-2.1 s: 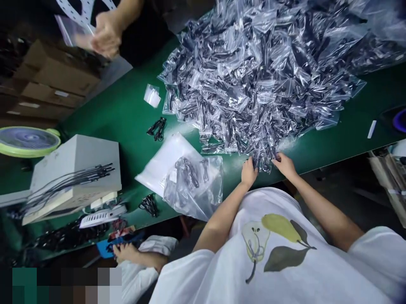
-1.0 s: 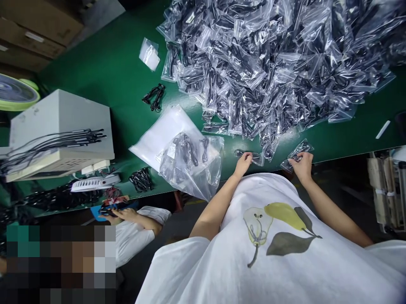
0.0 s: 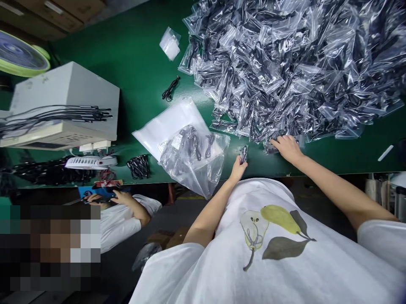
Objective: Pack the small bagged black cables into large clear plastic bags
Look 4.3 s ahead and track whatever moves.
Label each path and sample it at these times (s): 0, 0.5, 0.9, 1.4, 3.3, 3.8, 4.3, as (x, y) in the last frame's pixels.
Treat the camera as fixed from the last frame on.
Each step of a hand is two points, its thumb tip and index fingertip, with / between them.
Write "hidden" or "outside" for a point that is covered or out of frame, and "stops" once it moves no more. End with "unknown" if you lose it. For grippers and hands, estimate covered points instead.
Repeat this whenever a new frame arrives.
large clear plastic bag of cables: (194, 158) (194, 158) (194, 158) (194, 158) (180, 164) (180, 163) (192, 162)
bunch of bagged black cables: (244, 155) (237, 164) (242, 160) (242, 161) hidden hidden hidden
small bagged black cable: (271, 146) (246, 154) hidden hidden hidden hidden hidden
left hand: (247, 163)/(244, 160) (242, 166)/(241, 164) (246, 158)/(246, 154) (248, 167)/(246, 159) (85, 206)/(116, 186) (95, 202)/(126, 184) (130, 207)/(150, 196)
right hand: (280, 146)/(271, 142) (251, 156)/(252, 155) (255, 146)/(258, 143) (237, 164)/(240, 162) unknown

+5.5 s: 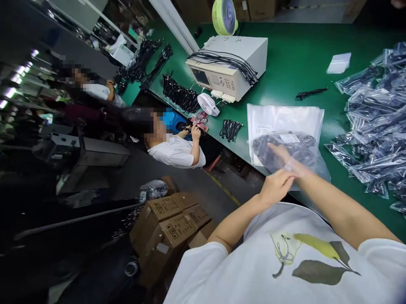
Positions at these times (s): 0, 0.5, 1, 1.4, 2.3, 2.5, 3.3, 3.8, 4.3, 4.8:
large clear plastic bag of cables: (289, 156) (280, 155) (276, 151) (276, 155) (288, 164) stops
bunch of bagged black cables: hidden hidden hidden hidden hidden (377, 173) (346, 176) (327, 178) (340, 157) (336, 180)
small bagged black cable: hidden hidden hidden hidden hidden hidden hidden (361, 186) (353, 199) hidden
left hand: (293, 178)/(299, 177) (269, 169)/(275, 167) (266, 158)/(271, 155) (256, 157)/(258, 156) (390, 194)/(386, 180) (379, 182)/(378, 177) unknown

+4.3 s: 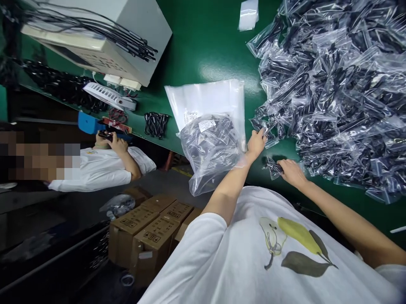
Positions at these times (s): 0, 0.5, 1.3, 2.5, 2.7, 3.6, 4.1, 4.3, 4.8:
large clear plastic bag of cables: (211, 152) (211, 152) (211, 152) (211, 152) (211, 152) (199, 153) (196, 155) (188, 160) (239, 196)
bunch of bagged black cables: (260, 131) (256, 155) (266, 156) (259, 176) (243, 185) hidden hidden hidden hidden
left hand: (265, 136)/(264, 131) (261, 157)/(257, 149) (266, 151)/(267, 151) (243, 202)/(244, 182) (198, 191)/(183, 177) (141, 178)/(153, 175) (138, 176)/(148, 170) (94, 182)/(111, 173) (179, 207)/(194, 192)
right hand: (283, 169)/(277, 166) (292, 123)/(285, 121) (272, 155)/(269, 152) (252, 179)/(256, 172) (235, 192)/(235, 191) (213, 163)/(211, 146) (231, 160)/(230, 162) (228, 186)/(231, 192) (301, 268)/(294, 274)

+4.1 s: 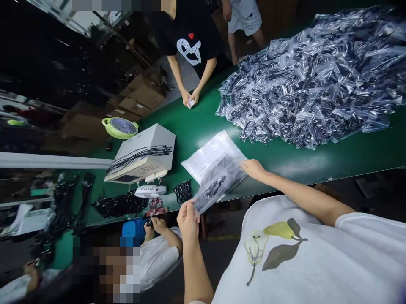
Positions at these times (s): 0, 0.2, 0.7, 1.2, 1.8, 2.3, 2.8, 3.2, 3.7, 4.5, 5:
large clear plastic bag of cables: (219, 182) (215, 183) (261, 191) (270, 166) stops
bunch of bagged black cables: hidden hidden hidden hidden hidden (283, 99) (280, 99) (279, 121) (274, 124) (266, 123) (254, 120)
left hand: (190, 201)/(194, 200) (172, 207)/(176, 205) (220, 197)/(226, 191) (272, 105)/(273, 101) (270, 105)/(273, 104) (279, 94)/(283, 99) (281, 93)/(279, 95) (284, 113)/(285, 115) (271, 116)/(271, 117) (265, 114)/(266, 116) (256, 114)/(255, 109)
right hand: (240, 167)/(242, 170) (243, 176)/(250, 181) (320, 189)/(328, 202) (294, 87)/(290, 92) (324, 92)/(315, 96) (292, 80)/(287, 89) (283, 91)/(278, 95) (278, 115)/(275, 121) (298, 82)/(295, 87) (285, 71)/(276, 80) (288, 78)/(287, 75)

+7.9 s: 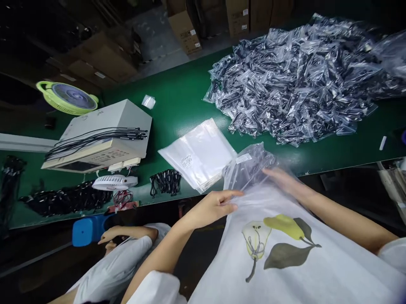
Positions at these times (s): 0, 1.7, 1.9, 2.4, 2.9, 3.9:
large clear plastic bag of cables: (251, 176) (259, 167) stops
bunch of bagged black cables: hidden hidden (273, 111) (270, 111) (256, 111) (252, 108)
left hand: (240, 206)/(245, 195) (270, 106)/(270, 103) (270, 105)/(272, 105) (267, 108)/(271, 108) (262, 116)/(267, 114) (257, 105)/(254, 102)

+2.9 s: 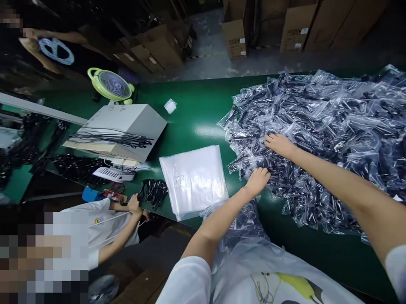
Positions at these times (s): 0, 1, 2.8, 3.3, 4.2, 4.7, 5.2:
large clear plastic bag of cables: (241, 230) (241, 230) (223, 255) (214, 256) (241, 229) stops
bunch of bagged black cables: (261, 167) (250, 177) outside hidden hidden hidden hidden
small bagged black cable: hidden hidden hidden hidden (295, 211) (286, 221) (279, 209)
small bagged black cable: hidden hidden hidden hidden hidden (338, 227) (300, 235)
left hand: (266, 179)/(272, 177) (255, 179)/(256, 167) outside/(187, 287) outside (301, 208)/(295, 191) (288, 214)/(291, 212) (279, 216)/(282, 206)
right hand: (272, 144)/(267, 144) (305, 141)/(304, 146) outside unknown

